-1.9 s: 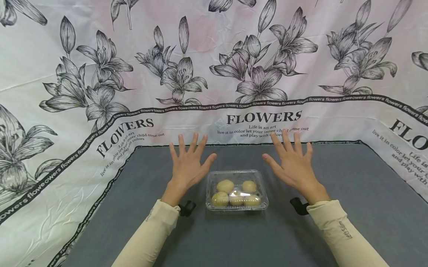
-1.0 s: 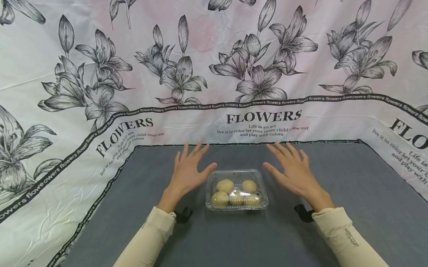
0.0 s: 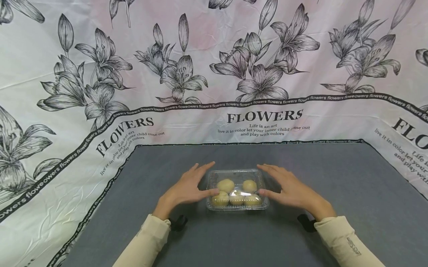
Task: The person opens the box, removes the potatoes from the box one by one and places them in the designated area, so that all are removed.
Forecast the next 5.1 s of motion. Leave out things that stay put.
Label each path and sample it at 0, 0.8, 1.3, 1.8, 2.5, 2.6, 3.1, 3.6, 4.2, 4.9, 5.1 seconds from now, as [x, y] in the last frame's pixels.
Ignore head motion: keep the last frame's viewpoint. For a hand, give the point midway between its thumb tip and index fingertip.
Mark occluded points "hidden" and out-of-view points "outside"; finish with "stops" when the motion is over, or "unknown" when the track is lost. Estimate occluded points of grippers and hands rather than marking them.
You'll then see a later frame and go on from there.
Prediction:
clear plastic clamshell box: [237, 190] [237, 190] [237, 186] [236, 183] stops
small yellow potato: [252, 200] [252, 200] [252, 196] [252, 193] stops
small yellow potato: [249, 186] [249, 186] [249, 182] [248, 180] stops
left hand: [220, 176] [222, 191] [222, 187] [221, 183] stops
right hand: [261, 177] [260, 188] [258, 184] stops

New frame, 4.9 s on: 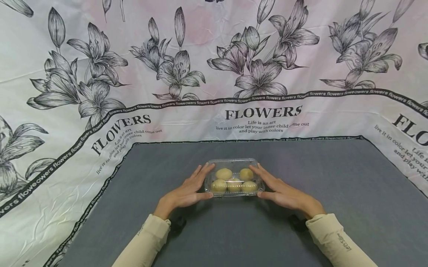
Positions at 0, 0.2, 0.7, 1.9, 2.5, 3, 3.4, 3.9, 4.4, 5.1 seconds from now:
clear plastic clamshell box: [234, 179] [234, 179] [234, 178] [234, 178] [233, 177] [233, 174] [234, 172] stops

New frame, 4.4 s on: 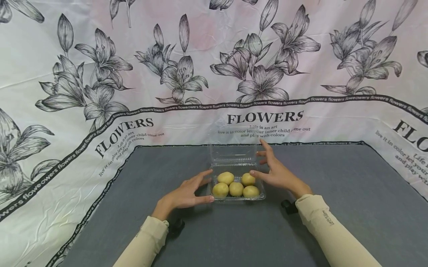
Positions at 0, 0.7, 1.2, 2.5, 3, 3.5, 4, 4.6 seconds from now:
right hand: [258, 154] [258, 156] [259, 159] [252, 188] [251, 189] [248, 190] [248, 190] [249, 185]

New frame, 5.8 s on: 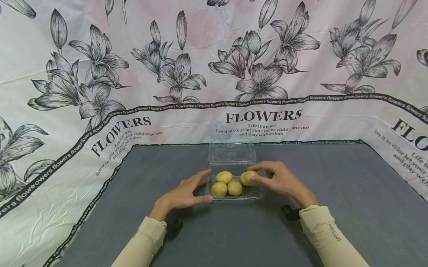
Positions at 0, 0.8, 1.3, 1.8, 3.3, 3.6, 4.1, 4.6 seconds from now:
small yellow potato: [252, 178] [264, 168] [272, 170] [278, 173] [276, 178] stops
right hand: [253, 175] [266, 164] [273, 167] [277, 169] [275, 176] stops

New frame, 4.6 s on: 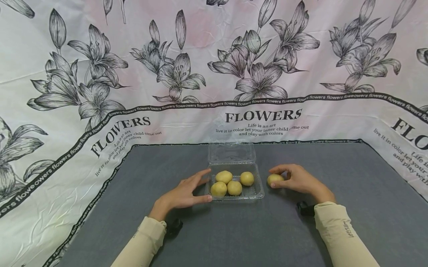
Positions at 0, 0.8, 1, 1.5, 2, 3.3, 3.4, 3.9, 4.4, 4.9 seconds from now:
right hand: [273, 178] [271, 173] [269, 171] [261, 173] [255, 177] [249, 178] stops

